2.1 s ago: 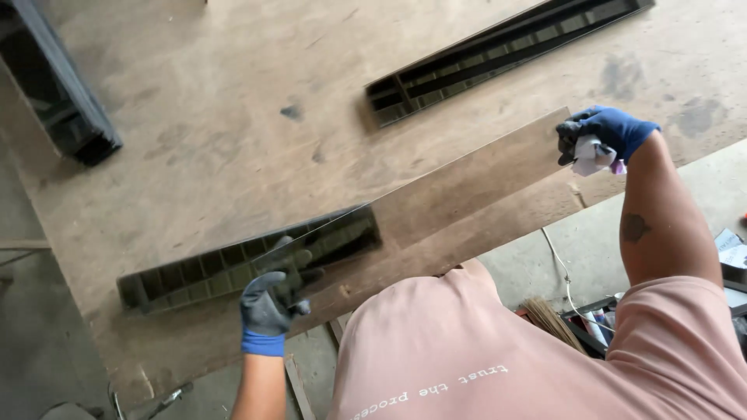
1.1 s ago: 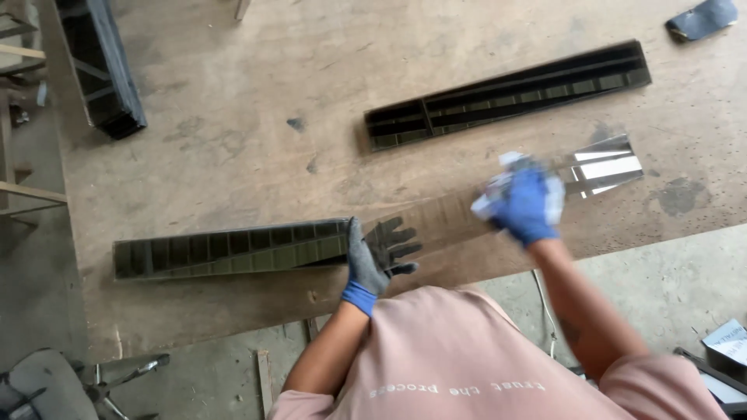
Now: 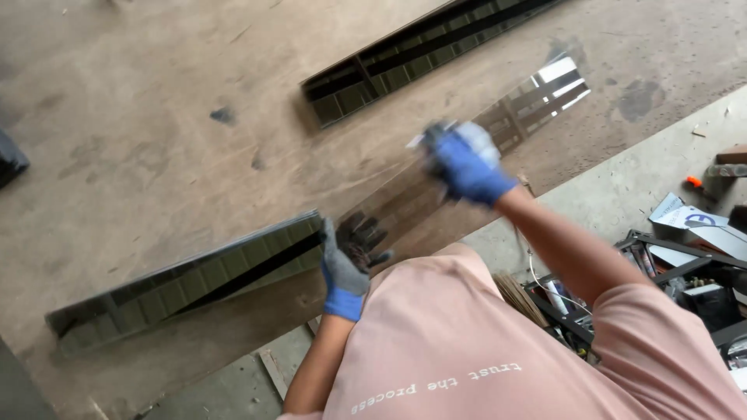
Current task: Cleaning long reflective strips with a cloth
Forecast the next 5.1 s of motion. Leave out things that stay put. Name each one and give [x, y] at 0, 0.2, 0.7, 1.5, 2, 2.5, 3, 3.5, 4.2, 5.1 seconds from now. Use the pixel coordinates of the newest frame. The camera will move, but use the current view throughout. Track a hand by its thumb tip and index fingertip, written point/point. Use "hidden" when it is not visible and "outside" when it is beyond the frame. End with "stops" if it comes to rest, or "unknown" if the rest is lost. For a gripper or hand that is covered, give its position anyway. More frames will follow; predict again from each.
white patterned cloth: [469, 142] [561, 74] [555, 62] [503, 119] [529, 99] [374, 198] [354, 236] [430, 170] [398, 217] [473, 146]
long tinted glass strip: [449, 169] [459, 163] [446, 161] [444, 169] [445, 162] [453, 151] [441, 164] [439, 168] [459, 156] [469, 141]
left hand: [330, 218]/[361, 213] [328, 225]/[362, 215] [328, 229]/[358, 224] [323, 229]/[353, 224] [315, 224]/[346, 221] [293, 214]/[323, 202] [303, 222]/[343, 214] [298, 238]/[343, 227] [318, 213]/[355, 218] [349, 214]/[357, 207]
right hand: [430, 196]/[420, 134] [551, 80]/[559, 58] [530, 70]/[545, 47] [501, 115]/[507, 85] [505, 108]/[516, 86] [352, 242]/[339, 217] [342, 273]/[320, 250] [409, 186]/[415, 165] [384, 266]/[376, 239] [468, 202]/[450, 169]

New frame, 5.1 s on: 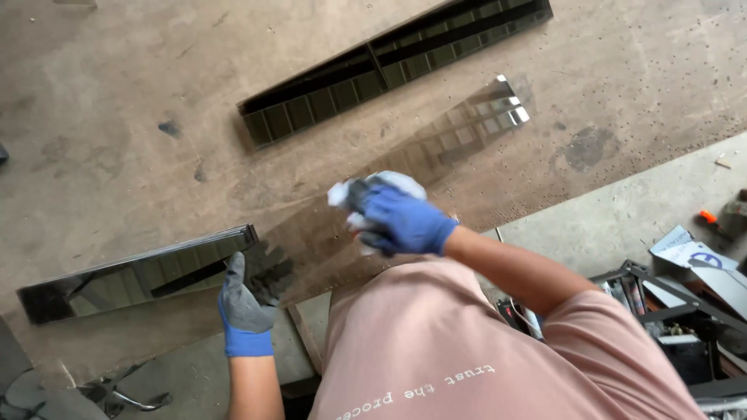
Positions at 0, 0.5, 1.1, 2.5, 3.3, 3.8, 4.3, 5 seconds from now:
white patterned cloth: [379, 196] [419, 184] [405, 197] [475, 145] [361, 232] [371, 233] [358, 217] [251, 301]
long tinted glass strip: [385, 187] [425, 170] [465, 160] [388, 201] [414, 193] [409, 191] [415, 182] [425, 179]
left hand: [244, 253]/[260, 243] [222, 259]/[261, 258] [284, 265]/[302, 243] [268, 301]/[280, 274] [279, 283]/[286, 256] [241, 281]/[286, 246] [213, 256]/[266, 235] [195, 270]/[252, 250]
right hand: [363, 253]/[355, 216] [435, 184]/[411, 168] [400, 207]/[390, 180] [457, 145]/[465, 146] [333, 251]/[338, 216] [362, 249]/[367, 200] [330, 244]/[343, 207] [241, 363]/[224, 301]

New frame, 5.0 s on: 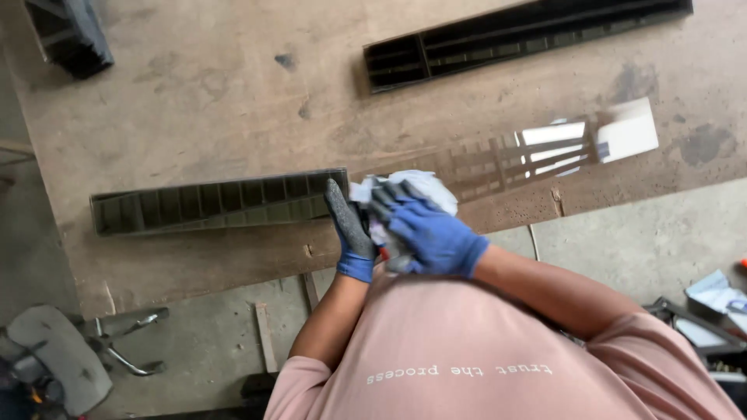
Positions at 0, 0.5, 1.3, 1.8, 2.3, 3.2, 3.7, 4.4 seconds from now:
white patterned cloth: [409, 201] [660, 165] [630, 44] [619, 51] [622, 121] [375, 212] [373, 216] [360, 222]
long tinted glass strip: [502, 166] [479, 173] [477, 66] [476, 67] [499, 42] [509, 32] stops
long tinted glass strip: [219, 202] [219, 202] [219, 202] [219, 202] [219, 202] [234, 196] [243, 195] [246, 197]
left hand: [331, 175]/[383, 169] [385, 193]/[388, 177] [387, 74]/[394, 54] [373, 55]/[387, 50] [360, 31]/[362, 46] [108, 180]/[96, 184] [82, 203]/[88, 202] [81, 184]/[82, 184]
right hand: [392, 259]/[373, 200] [693, 144]/[692, 147] [696, 8]/[684, 12] [673, 23]/[657, 27] [654, 89]/[631, 91] [339, 196]/[369, 200] [345, 200]/[355, 200] [355, 199]/[360, 204]

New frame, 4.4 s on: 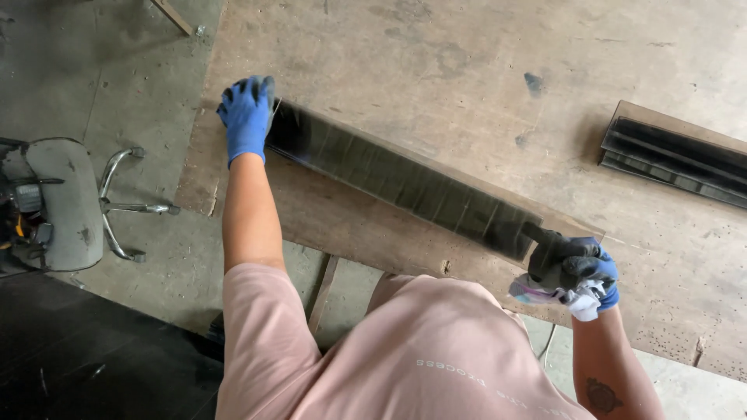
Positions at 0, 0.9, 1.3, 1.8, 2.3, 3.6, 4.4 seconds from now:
white patterned cloth: [560, 289] outside outside outside [737, 274] [711, 275] outside
long tinted glass strip: [414, 187] [659, 295] outside outside [746, 283] outside [710, 274]
left hand: [267, 85]/[259, 82] [492, 248]/[521, 226] [623, 302]/[655, 271] [657, 273]/[669, 258] [619, 219]/[650, 243] [624, 226]/[664, 246] [624, 228]/[633, 232]
right hand: [571, 268]/[568, 272] outside outside [739, 297]/outside [696, 270]/[698, 262] [667, 277]/[665, 270] outside

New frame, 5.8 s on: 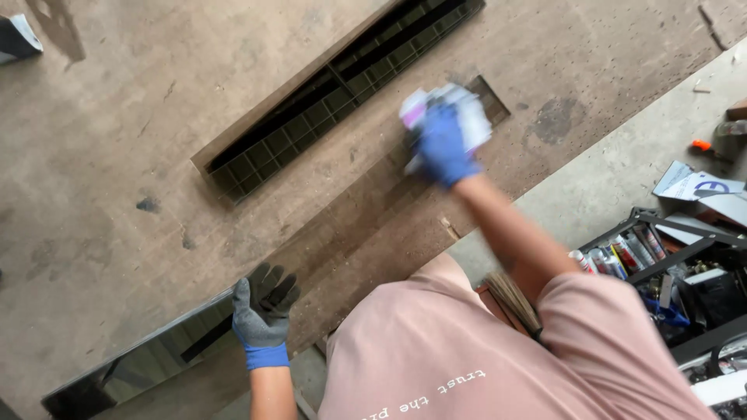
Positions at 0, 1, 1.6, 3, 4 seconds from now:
white patterned cloth: [446, 119] [337, 242] [308, 263] [408, 138] [277, 230]
long tinted glass strip: [373, 198] [365, 215] [341, 255] [367, 199] [337, 227]
left hand: [242, 284]/[264, 267] [242, 294]/[282, 285] [240, 351]/[254, 323] [190, 330]/[219, 259] [277, 285]/[280, 267]
right hand: [420, 155]/[424, 141] [336, 271]/[308, 259] [316, 280]/[302, 255] [377, 177]/[364, 146] [273, 243]/[267, 232]

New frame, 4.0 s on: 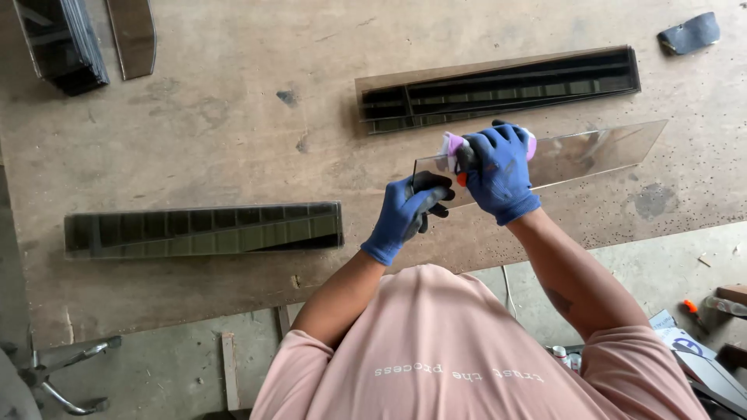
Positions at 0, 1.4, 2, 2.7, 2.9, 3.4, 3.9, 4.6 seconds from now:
white patterned cloth: [473, 147] [700, 115] [582, 145] [606, 150] [462, 177] [382, 205] [425, 214] [628, 145]
long tinted glass strip: [543, 161] [522, 177] [515, 181] [491, 184] [492, 178] [476, 180] [489, 176] [496, 174]
left hand: [446, 191]/[450, 179] [410, 216]/[412, 205] [407, 225]/[409, 227] [356, 203]/[393, 209] [354, 191]/[372, 198] [335, 206]/[374, 207] [352, 199]/[384, 198] [348, 196]/[380, 194]
right hand: [460, 156]/[461, 145] [708, 125]/[706, 117] [546, 161]/[554, 147] [580, 144]/[601, 130] [440, 196]/[443, 170] [362, 244]/[359, 221] [416, 243]/[413, 217] [634, 129]/[629, 130]

